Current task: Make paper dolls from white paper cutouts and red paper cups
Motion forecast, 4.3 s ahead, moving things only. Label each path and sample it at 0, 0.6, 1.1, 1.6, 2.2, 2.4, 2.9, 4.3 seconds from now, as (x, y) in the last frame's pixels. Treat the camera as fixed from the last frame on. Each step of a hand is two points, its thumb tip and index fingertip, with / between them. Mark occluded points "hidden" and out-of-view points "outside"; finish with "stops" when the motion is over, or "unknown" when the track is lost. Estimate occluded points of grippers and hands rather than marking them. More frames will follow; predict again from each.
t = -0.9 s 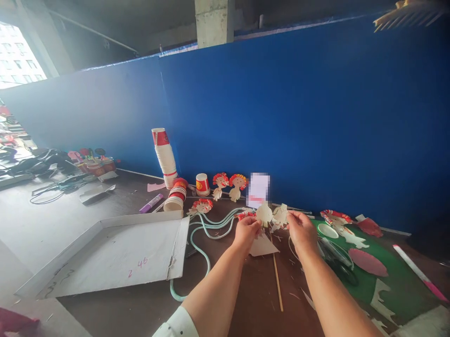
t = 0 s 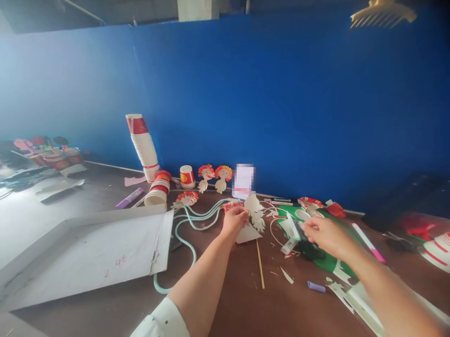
white paper doll body cutout: (258, 221) (258, 216) (261, 210) (261, 210) (261, 210) (260, 210) (262, 210) hidden
right hand: (299, 228)/(303, 233) (256, 220)/(260, 217) (263, 210)/(264, 210) stops

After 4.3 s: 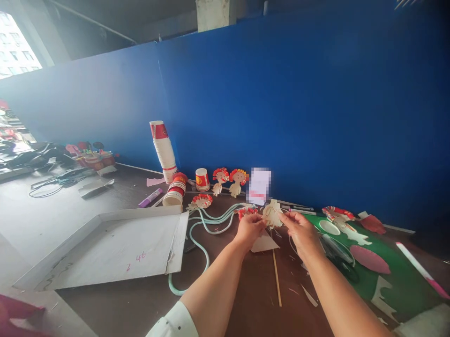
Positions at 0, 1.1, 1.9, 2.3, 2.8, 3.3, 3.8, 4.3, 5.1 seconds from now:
white paper doll body cutout: hidden (276, 214) (277, 217) (273, 217) (270, 216) stops

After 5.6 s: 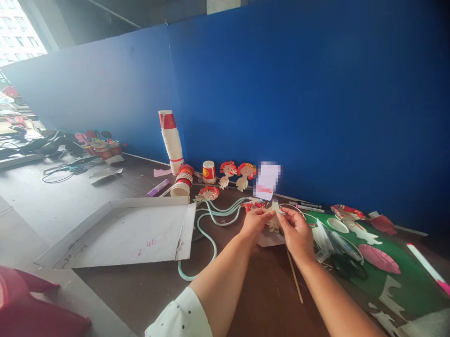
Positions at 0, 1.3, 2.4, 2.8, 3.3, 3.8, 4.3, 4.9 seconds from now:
left hand: (277, 210)/(272, 216) (278, 212)/(271, 217) (277, 211)/(272, 216) (275, 210)/(270, 214) (275, 208)/(269, 213) (275, 208)/(268, 214) (269, 202)/(271, 209) (278, 214)/(273, 215)
right hand: (278, 212)/(280, 209) (279, 213)/(278, 211) (275, 215)/(276, 210) (276, 222)/(274, 209) (276, 225)/(269, 215) (274, 224)/(268, 217) (280, 213)/(277, 215) (284, 212)/(281, 212)

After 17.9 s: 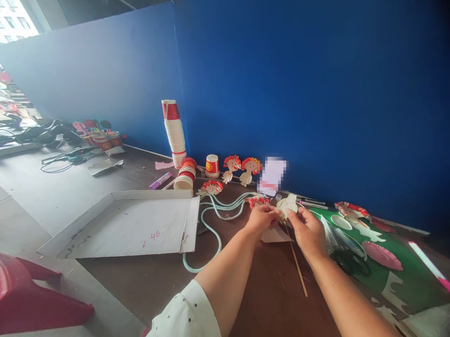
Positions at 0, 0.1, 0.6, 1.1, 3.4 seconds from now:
white paper doll body cutout: (290, 203) (290, 204) (291, 203) (291, 205) (297, 210)
black-handled scissors: (347, 254) (347, 254) (347, 254) (347, 254) (357, 227)
right hand: (287, 209)/(287, 208) (288, 209)/(287, 208) (288, 208)/(288, 208) (293, 209)/(295, 201) (354, 233)/(348, 225)

